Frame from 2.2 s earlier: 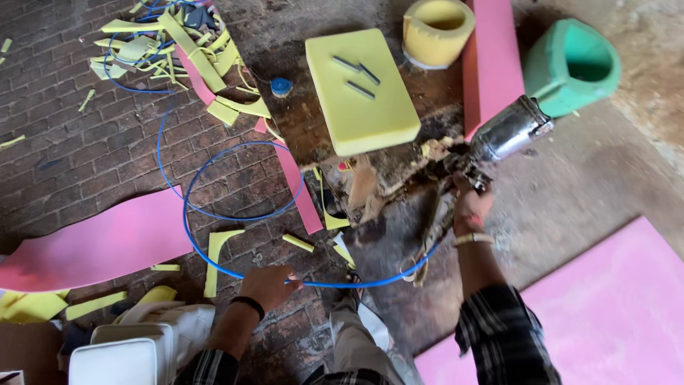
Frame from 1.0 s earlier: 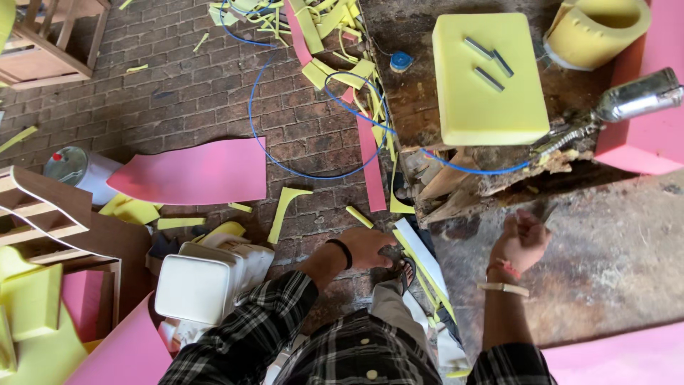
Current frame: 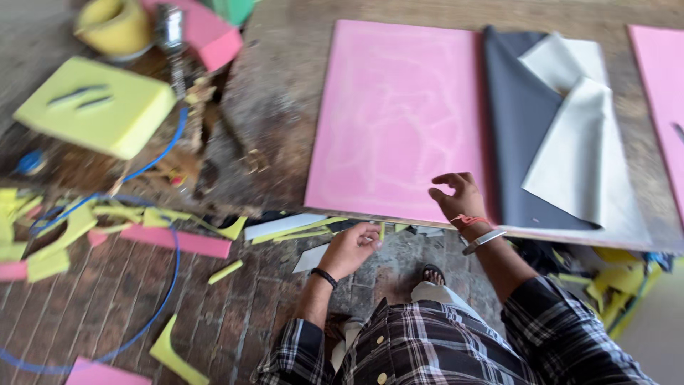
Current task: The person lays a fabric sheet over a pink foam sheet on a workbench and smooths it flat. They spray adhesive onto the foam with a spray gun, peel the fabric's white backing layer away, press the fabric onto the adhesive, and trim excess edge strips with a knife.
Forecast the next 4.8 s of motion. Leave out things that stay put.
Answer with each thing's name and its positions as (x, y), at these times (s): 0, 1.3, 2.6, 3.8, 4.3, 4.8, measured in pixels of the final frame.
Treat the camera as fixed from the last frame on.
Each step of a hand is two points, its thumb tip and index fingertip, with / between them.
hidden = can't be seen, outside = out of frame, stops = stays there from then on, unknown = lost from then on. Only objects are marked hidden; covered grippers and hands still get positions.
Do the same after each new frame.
off-white and dark gray fabric sheet: (550, 134) (547, 132) (552, 96) (435, 125) (447, 138) (465, 134)
left hand: (380, 245)/(378, 231) (489, 218)/(483, 210) (415, 146)/(415, 137) (297, 211)/(291, 211) (367, 182)/(354, 165) (398, 148)/(386, 127)
right hand: (430, 192)/(434, 182) (525, 190)/(520, 186) (550, 5)/outside (418, 24)/(406, 23) (406, 56)/(398, 47) (374, 85)/(380, 79)

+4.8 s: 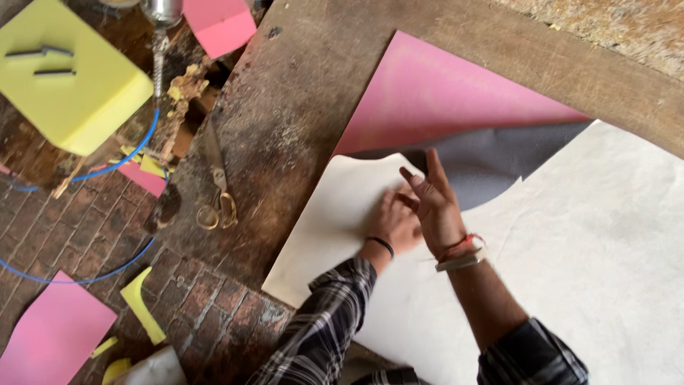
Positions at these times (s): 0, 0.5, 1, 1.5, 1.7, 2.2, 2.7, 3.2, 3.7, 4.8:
off-white and dark gray fabric sheet: (513, 262) (510, 248) (511, 221) (497, 248) stops
left hand: (424, 230)/(420, 195) (430, 190)/(432, 158) (425, 115)/(422, 82) (424, 78)/(416, 44) (421, 74)/(407, 37) (454, 152)/(451, 119) (437, 272)/(447, 235) (401, 344)/(413, 310) (368, 260)/(362, 224) (418, 97)/(410, 64)
right hand: (415, 178)/(431, 153) (370, 141)/(378, 129) (442, 138)/(465, 112) (438, 103)/(457, 76) (463, 140)/(477, 110) (512, 122)/(535, 97) (443, 253)/(456, 225) (415, 340)/(432, 315) (424, 301)/(453, 280) (515, 137)/(546, 117)

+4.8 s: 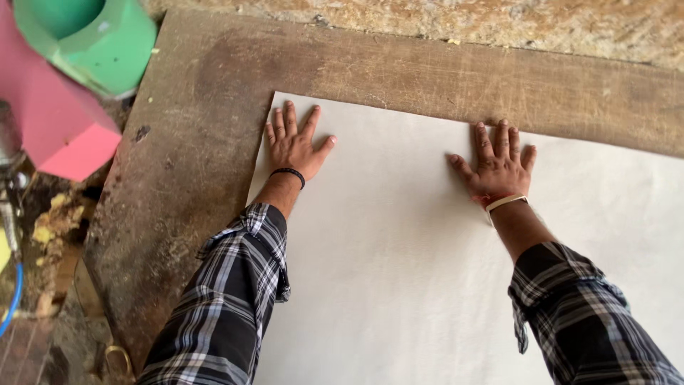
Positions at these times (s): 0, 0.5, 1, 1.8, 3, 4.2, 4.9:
metal spray gun with cup: (7, 171) (7, 171) (7, 171) (7, 171) (7, 171) (22, 208) outside
blue air hose: (10, 312) (10, 312) (10, 312) (10, 312) (10, 312) outside outside
off-white and dark gray fabric sheet: (476, 289) (476, 289) (476, 289) (464, 292) (350, 317) stops
left hand: (334, 139)/(315, 106) (360, 224)/(354, 189) outside outside/(387, 358) (137, 328)/(147, 319) (119, 262)/(106, 246) outside
right hand: (452, 156)/(482, 123) (459, 355)/(498, 328) outside (431, 362)/(433, 341) (215, 301)/(221, 283) (99, 272)/(139, 235) outside

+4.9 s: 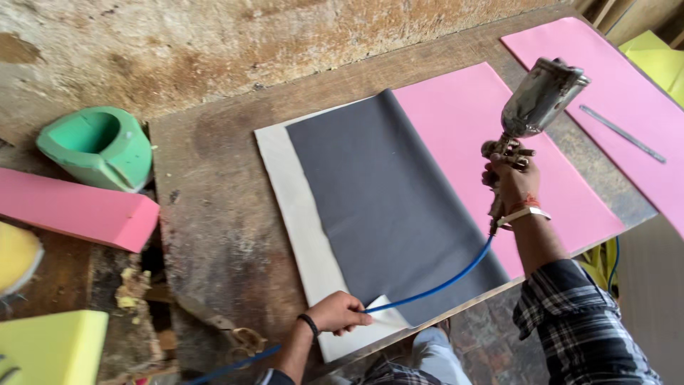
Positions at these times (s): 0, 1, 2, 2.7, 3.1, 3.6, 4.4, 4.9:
metal spray gun with cup: (517, 130) (569, 60) outside (577, 179) (614, 145) (584, 180) (652, 218) (636, 114)
blue air hose: (369, 311) (465, 230) (495, 296) (449, 288) (469, 268) (462, 278) (492, 292) (481, 260)
left hand: (371, 317)/(362, 322) (449, 245)/(445, 250) (493, 305)/(487, 299) (437, 296)/(430, 285) (449, 277)/(440, 268) (450, 284)/(441, 271) (492, 297)/(483, 284) (457, 271)/(447, 261)
right hand: (490, 159)/(491, 149) (533, 91)/(539, 88) (662, 270)/(668, 268) (537, 215)/(539, 194) (570, 181)/(573, 164) (548, 217)/(546, 199) (609, 249)/(611, 244) (585, 148)/(592, 135)

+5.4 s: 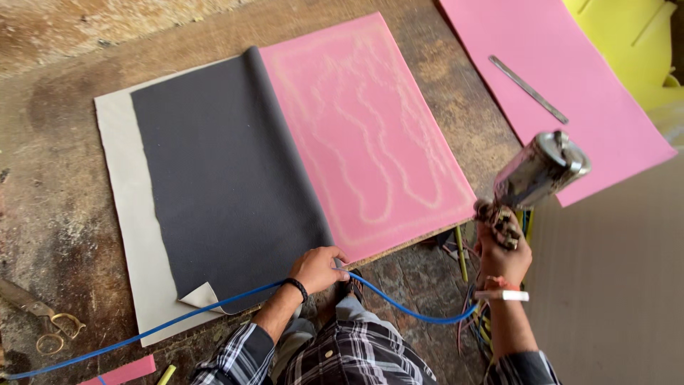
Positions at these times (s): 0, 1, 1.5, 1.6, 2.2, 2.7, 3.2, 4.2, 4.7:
metal spray gun with cup: (509, 201) (397, 77) (71, 174) (3, 209) outside outside outside hidden hidden
blue air hose: (344, 273) (278, 267) outside outside outside outside outside outside hidden
off-white and dark gray fabric sheet: (212, 187) (212, 187) (212, 187) (212, 187) (212, 187) (212, 187) (215, 191) (286, 183) (282, 182)
left hand: (346, 277)/(343, 262) (293, 269)/(289, 257) (152, 261)/(131, 237) (110, 258)/(88, 239) outside outside (204, 276)/(205, 263) (314, 237)/(304, 209) (418, 223)/(419, 193)
right hand: (481, 221)/(490, 209) (387, 115)/(393, 94) (115, 211)/(113, 179) (61, 245)/(60, 209) (107, 245)/(116, 238) (221, 252)/(230, 235) (235, 306)/(238, 299) (504, 213)/(505, 206) (477, 239)/(482, 241)

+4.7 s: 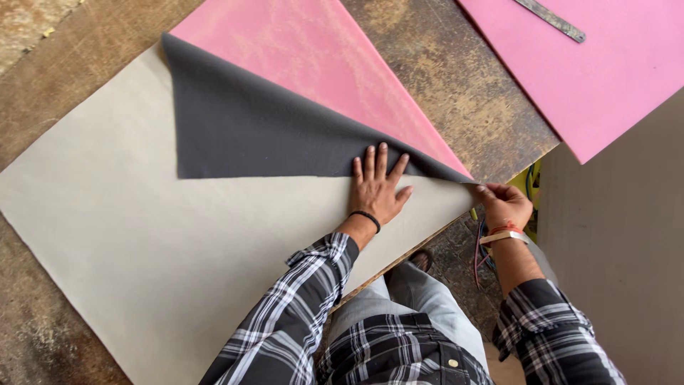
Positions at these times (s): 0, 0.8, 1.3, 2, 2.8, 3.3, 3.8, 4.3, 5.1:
off-white and dark gray fabric sheet: (235, 203) (248, 199) (225, 185) (230, 193) (243, 186) (239, 188) (227, 177) (236, 178) (236, 178)
left hand: (409, 189)/(403, 153) (416, 161)/(400, 138) (437, 206)/(425, 175) (365, 101)/(356, 78) (290, 146)/(268, 118) (243, 68)/(231, 43) (244, 31)/(229, 4) (244, 31)/(229, 3) (257, 41)/(227, 15)
right hand: (481, 184)/(487, 184) (452, 187)/(467, 166) (456, 179)/(463, 159) (366, 151)/(377, 115) (342, 94)/(360, 57) (295, 135)/(282, 106) (243, 57)/(243, 16) outside (340, 51)/(357, 5)

